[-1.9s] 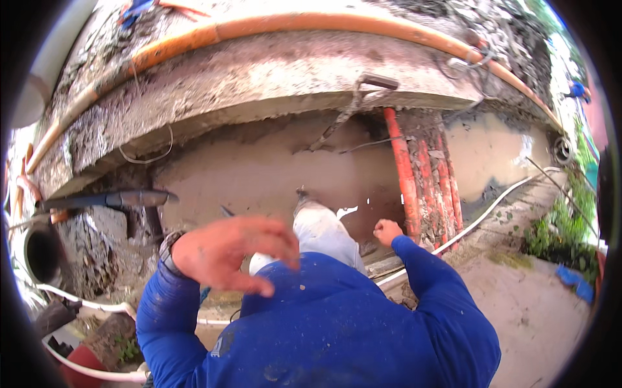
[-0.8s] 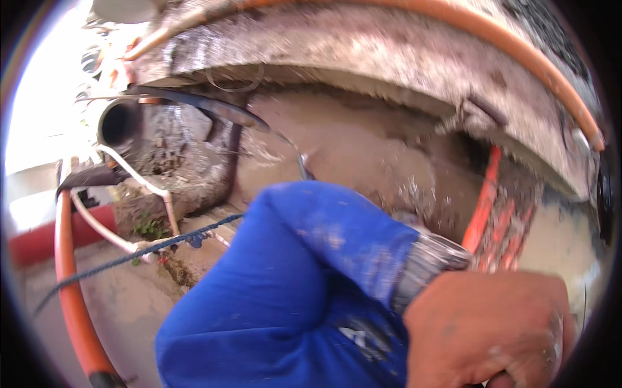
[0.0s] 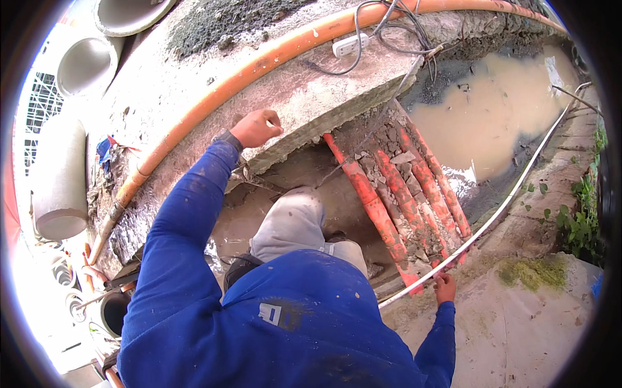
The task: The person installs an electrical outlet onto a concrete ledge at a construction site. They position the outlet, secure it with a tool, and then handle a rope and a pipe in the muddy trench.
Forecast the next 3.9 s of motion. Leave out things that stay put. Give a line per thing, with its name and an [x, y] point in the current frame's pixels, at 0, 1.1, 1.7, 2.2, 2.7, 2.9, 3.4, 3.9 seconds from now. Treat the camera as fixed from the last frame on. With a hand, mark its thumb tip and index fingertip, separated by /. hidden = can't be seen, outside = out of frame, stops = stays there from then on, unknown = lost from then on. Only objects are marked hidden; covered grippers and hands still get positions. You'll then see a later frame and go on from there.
left hand: [279, 131]/[276, 128] [287, 53]/[283, 35] [287, 54]/[286, 34] [284, 59]/[288, 35] [286, 60]/[286, 34] [284, 63]/[284, 38] [285, 68]/[285, 45] [289, 67]/[286, 49]
right hand: [438, 278]/[437, 277] [405, 161]/[408, 159] [360, 87]/[367, 74] [492, 194]/[498, 192] [443, 49]/[446, 44] [419, 11]/[422, 5] outside outside/[431, 0]

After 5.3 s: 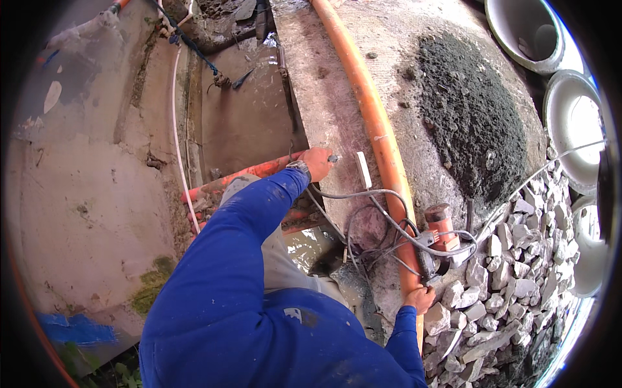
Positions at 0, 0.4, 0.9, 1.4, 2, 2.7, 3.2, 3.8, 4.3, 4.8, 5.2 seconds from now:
white power strip: [363, 170] [363, 170] [368, 171] [375, 171] [377, 168] [377, 167] [367, 172] [368, 173] [375, 172] stops
gray plug with cord: [333, 158] [352, 159] [363, 157] [363, 160] [360, 157] [368, 156] [354, 156] [363, 161] [368, 161] [367, 159] hidden
left hand: [332, 164]/[330, 157] [348, 168]/[345, 161] [357, 164]/[355, 159] [358, 164]/[359, 157] [356, 163]/[357, 154] [363, 162]/[365, 151] [349, 163]/[349, 153] [360, 166]/[360, 157] [365, 166]/[365, 158] [365, 163]/[363, 154] [369, 160]/[373, 150]

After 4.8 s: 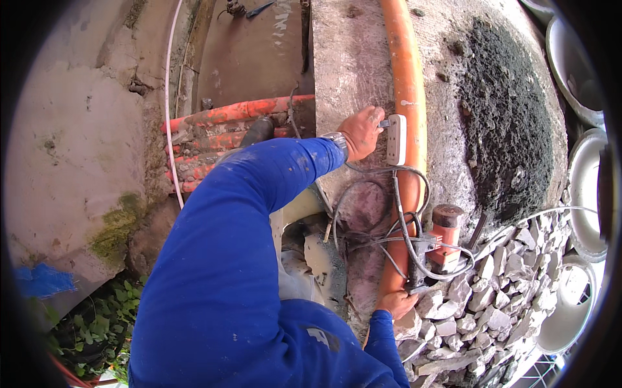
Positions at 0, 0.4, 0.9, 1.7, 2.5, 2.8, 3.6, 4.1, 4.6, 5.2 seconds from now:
white power strip: [396, 140] [398, 143] [400, 143] [396, 149] [363, 144] [363, 152] [359, 149] [349, 149] stops
gray plug with cord: [384, 124] hidden hidden hidden hidden hidden hidden [333, 146] [331, 143] [343, 139]
left hand: [380, 128]/[381, 117] [387, 127]/[395, 116] [395, 123]/[398, 115] [383, 132]/[389, 124] [355, 123]/[354, 120] [365, 131]/[365, 126] [363, 128]/[355, 123] [331, 161]/[327, 143] [336, 159]/[335, 143] [347, 149]/[346, 135]

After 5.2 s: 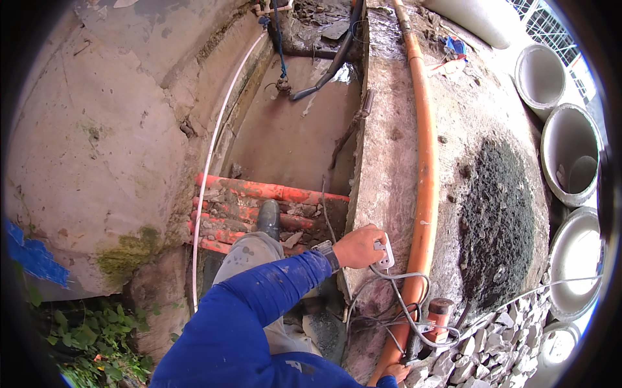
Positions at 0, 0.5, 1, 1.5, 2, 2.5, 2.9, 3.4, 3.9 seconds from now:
left hand: [381, 254]/[382, 244] [390, 257]/[390, 246] [390, 258]/[388, 249] [388, 262]/[386, 253] [390, 265]/[387, 256] [389, 259]/[388, 251] [390, 260]/[388, 252] [393, 261]/[389, 253] [387, 259]/[388, 252]

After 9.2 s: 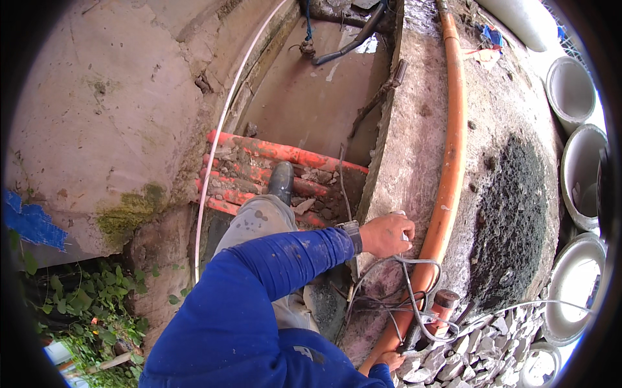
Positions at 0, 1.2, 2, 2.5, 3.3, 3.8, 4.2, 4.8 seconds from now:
white power strip: [404, 236] [398, 232] [391, 227] [395, 230] [395, 230] [395, 230] [395, 230] hidden
gray plug with cord: hidden [381, 214] [322, 171] [321, 190] [321, 215] [326, 211] [328, 206] [341, 178]
left hand: [408, 246]/[406, 238] [385, 224]/[388, 215] [322, 181]/[322, 173] [321, 199]/[321, 188] [321, 226]/[321, 213] [327, 222]/[327, 209] [328, 215]/[328, 204] [337, 186]/[340, 177]
right hand: [398, 353]/[403, 354] [402, 344]/[401, 346] [398, 226]/[396, 225] [361, 225]/[360, 228] [349, 256]/[350, 256] [348, 251]/[348, 251] [342, 238]/[343, 240] [378, 172]/[389, 162]

